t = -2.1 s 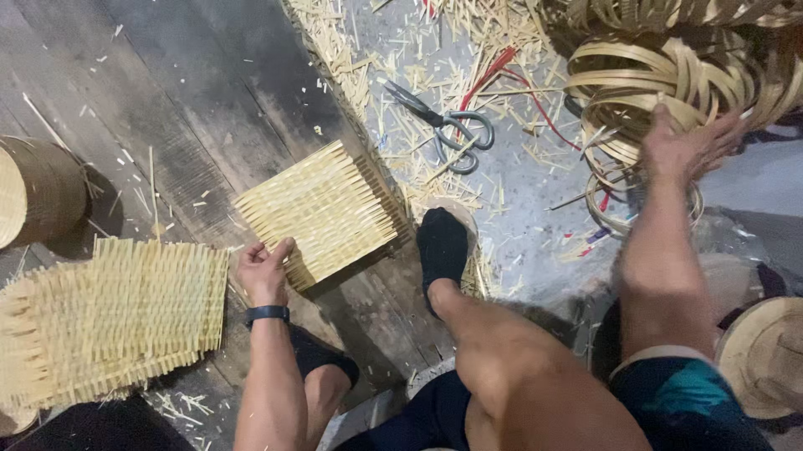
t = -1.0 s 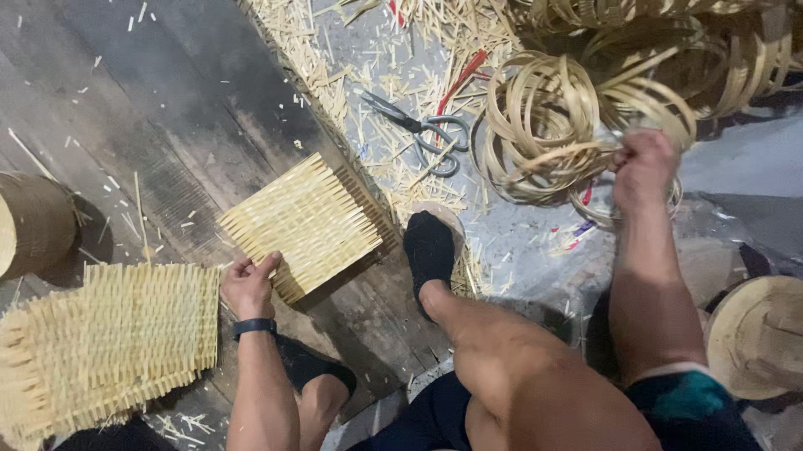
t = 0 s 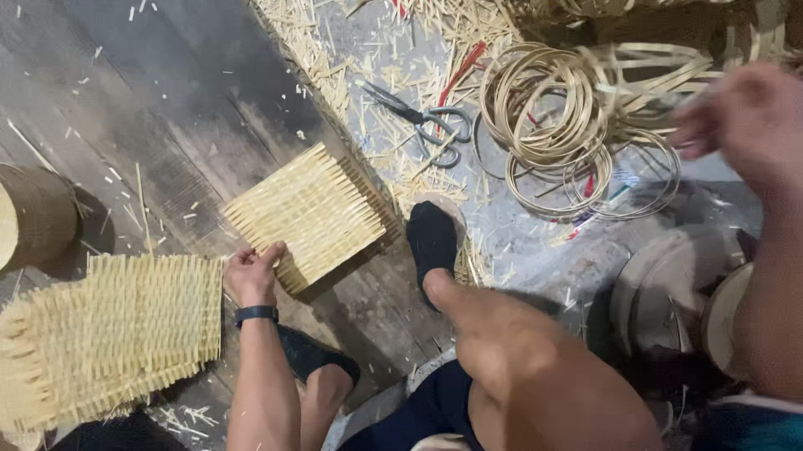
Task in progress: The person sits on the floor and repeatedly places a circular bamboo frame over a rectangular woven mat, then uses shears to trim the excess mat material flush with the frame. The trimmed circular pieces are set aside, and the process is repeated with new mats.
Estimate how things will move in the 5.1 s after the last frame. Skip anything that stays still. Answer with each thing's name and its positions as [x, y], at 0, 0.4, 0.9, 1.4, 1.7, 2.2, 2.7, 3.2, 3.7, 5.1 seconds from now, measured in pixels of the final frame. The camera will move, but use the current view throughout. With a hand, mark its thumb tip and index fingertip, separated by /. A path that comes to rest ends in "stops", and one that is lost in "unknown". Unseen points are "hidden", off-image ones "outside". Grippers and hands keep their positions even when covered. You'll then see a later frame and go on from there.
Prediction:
woven bamboo mat: [305, 217] [303, 224] [303, 226] [301, 226] [299, 231] [280, 243] stops
bamboo hoop: hidden hidden hidden hidden [577, 161] [400, 198] [275, 201] [262, 201] [297, 265] [306, 220]
left hand: [280, 244]/[258, 248] [275, 251]/[261, 250] [278, 251]/[263, 253] [274, 254]/[251, 255] [274, 257]/[243, 261] [287, 213]/[318, 190] [250, 280]/[256, 262] [164, 280]/[204, 238] [191, 259]/[217, 279] [268, 254]/[269, 259]
right hand: [721, 87]/[705, 113] [553, 208]/[558, 212] [383, 254]/[369, 242] [517, 141]/[529, 108] [550, 141]/[561, 142] [489, 128]/[488, 148] [327, 156]/[344, 105] [348, 133]/[334, 159] [310, 191]/[345, 221] [340, 196]/[341, 181]

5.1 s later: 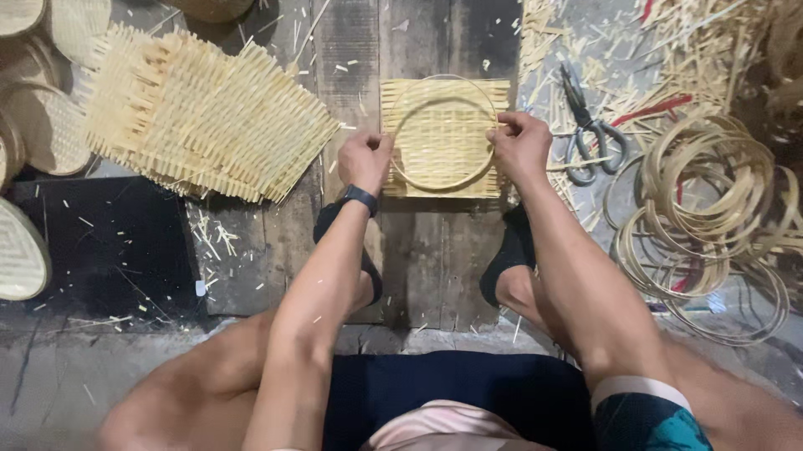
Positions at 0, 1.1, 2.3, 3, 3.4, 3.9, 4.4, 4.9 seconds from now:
woven bamboo mat: [444, 138] [444, 138] [448, 120] [453, 114] [445, 126] [443, 129] [445, 132] [440, 138]
bamboo hoop: [444, 133] [442, 139] [445, 141] [440, 146] [439, 150] [436, 153] stops
left hand: [390, 139]/[382, 143] [389, 145]/[381, 138] [438, 92]/[435, 92] [432, 96]/[432, 92] [431, 102]/[430, 102] [429, 102]/[428, 110] [429, 103]/[420, 91] [393, 132]/[393, 144]
right hand: [492, 132]/[500, 120] [492, 135]/[498, 129] [416, 205]/[419, 159] [432, 164]/[433, 132] [449, 97]/[449, 101] [456, 100]/[447, 101] [444, 87]/[446, 115] [419, 97]/[447, 119]

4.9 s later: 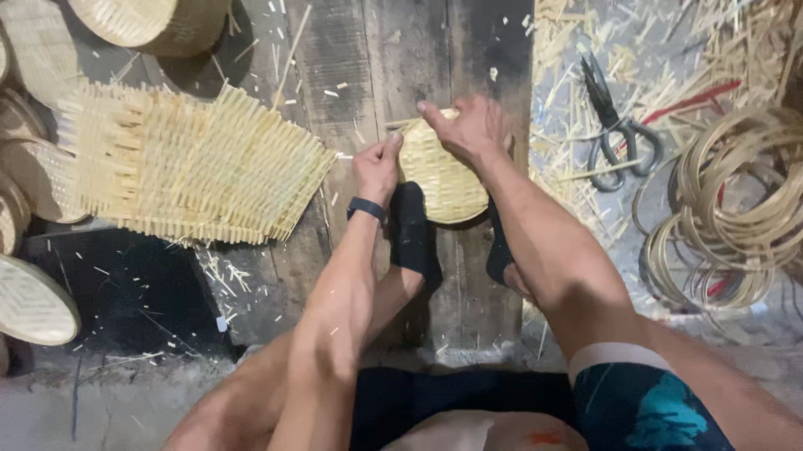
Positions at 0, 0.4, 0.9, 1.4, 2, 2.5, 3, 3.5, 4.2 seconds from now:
woven bamboo mat: [444, 169] [447, 168] [455, 160] [481, 194] [490, 186] [485, 190] [490, 161] [489, 166] [496, 172]
bamboo hoop: [444, 168] [447, 167] [455, 160] [480, 191] [489, 183] [486, 186] [488, 161] [489, 166] [496, 172]
metal shears: [614, 125] [614, 125] [614, 125] [614, 125] [614, 125] [610, 124] [604, 185] [554, 160] [547, 147]
round wooden mold: hidden hidden hidden [478, 191] [486, 185] [488, 187] [490, 161] [490, 166] [499, 172]
left hand: [397, 142]/[399, 152] [395, 156]/[399, 154] [423, 150]/[407, 124] [438, 241]/[447, 231] [384, 198]/[383, 192] [490, 220]/[478, 167] [518, 178]/[468, 130] [522, 181]/[465, 139] [509, 210]/[502, 139]
right hand: [421, 111]/[456, 127] [421, 113]/[455, 119] [717, 119]/[728, 112] [548, 235]/[562, 200] [463, 220]/[457, 174] [604, 151]/[629, 133] [582, 210]/[600, 206] [569, 179]/[592, 169] [574, 166]/[597, 164]

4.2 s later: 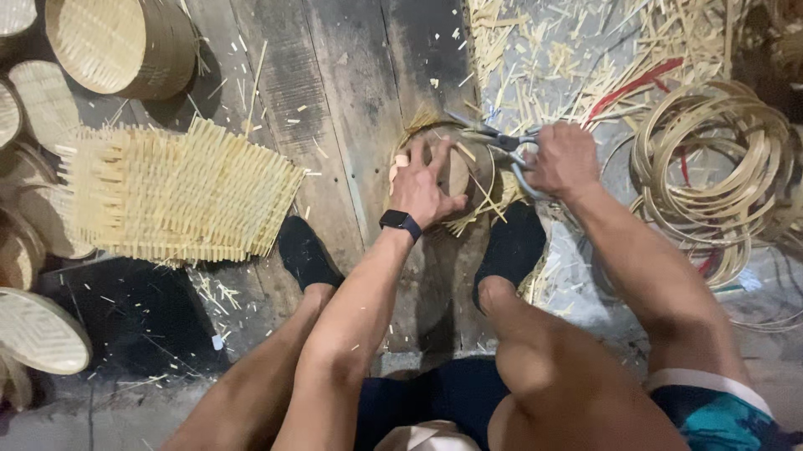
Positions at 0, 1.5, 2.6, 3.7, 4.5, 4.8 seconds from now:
bamboo hoop: [443, 170] [435, 167] [434, 165] [434, 172] [441, 188] [441, 188]
metal shears: [507, 143] [512, 147] [496, 142] [509, 139] [545, 122] [545, 122]
round wooden mold: [445, 170] [436, 168] [435, 168] [435, 176] [436, 196] [438, 196]
left hand: [460, 206]/[444, 139] [461, 191]/[419, 138] [457, 196]/[430, 136] [439, 217]/[449, 153] [435, 141]/[431, 138] [413, 138]/[407, 139]
right hand: [531, 158]/[554, 153] [535, 164]/[550, 148] [506, 167]/[537, 144] [529, 164]/[548, 164] [477, 172]/[484, 172] [479, 178]/[485, 179]

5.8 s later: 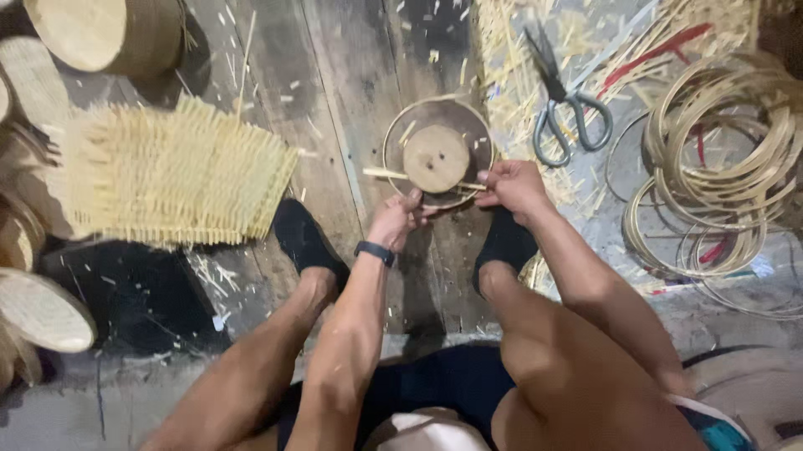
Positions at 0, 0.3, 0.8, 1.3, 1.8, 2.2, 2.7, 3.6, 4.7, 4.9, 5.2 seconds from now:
woven bamboo mat: hidden hidden [446, 148] [413, 153] [420, 180] outside hidden hidden hidden hidden hidden
bamboo hoop: [438, 153] [439, 147] [451, 149] [413, 153] [420, 180] outside hidden hidden hidden hidden hidden
round wooden mold: [437, 155] [439, 151] [468, 146] [508, 151] [567, 158] [558, 164] [452, 141] [436, 138] hidden hidden hidden
woven bamboo mat: [230, 169] [230, 169] [230, 169] [230, 169] [230, 169] [230, 169] [230, 169] [241, 144] [431, 142] [435, 136] [439, 135]
left hand: [416, 191]/[424, 199] [421, 186]/[425, 193] [444, 168]/[432, 139] [356, 135]/[366, 136] [379, 191]/[376, 191] [338, 94]/[343, 84] [411, 150]/[415, 154] [245, 187]/[230, 195] [388, 155]/[371, 139] [388, 152]/[374, 140] [388, 149]/[370, 132]
right hand: [480, 172]/[484, 178] [480, 170]/[483, 175] [453, 171]/[487, 131] [555, 149]/[525, 125] [632, 156]/[588, 119] [610, 162]/[568, 134] [511, 135]/[499, 132] [491, 154]/[487, 165] [487, 143]/[499, 140] [488, 138]/[501, 132] [571, 113]/[590, 101]

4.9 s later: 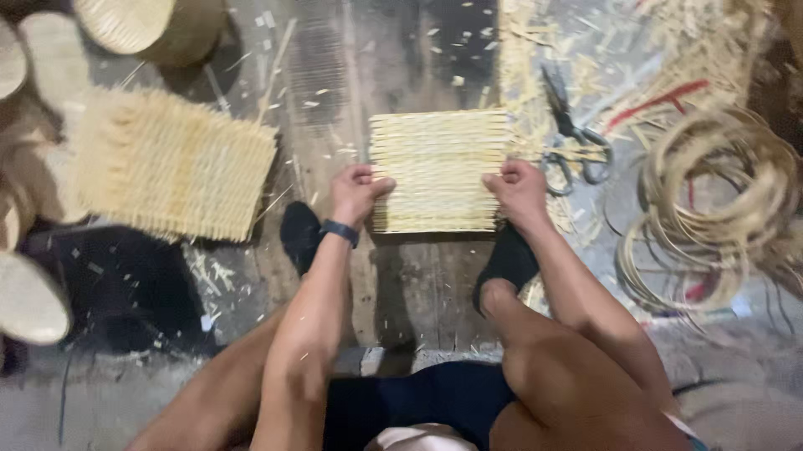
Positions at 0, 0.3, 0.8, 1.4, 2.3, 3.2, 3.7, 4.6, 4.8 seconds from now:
woven bamboo mat: [439, 170] [443, 169] [468, 179] stops
bamboo hoop: hidden hidden outside outside [568, 379] [501, 221] [492, 228] [459, 163] [465, 167]
left hand: [390, 182]/[377, 170] [390, 179]/[374, 162] [377, 164]/[358, 151] [576, 231]/[604, 193] [478, 218]/[545, 275] [402, 133]/[402, 173] [424, 148]/[419, 181] [369, 135]/[394, 153] [397, 146]/[401, 157]
right hand: [484, 179]/[495, 175] [560, 164]/[576, 155] outside outside [517, 308]/[510, 291] [630, 162]/[644, 219] [576, 156]/[596, 195] [549, 169]/[548, 154] [533, 161]/[534, 156]

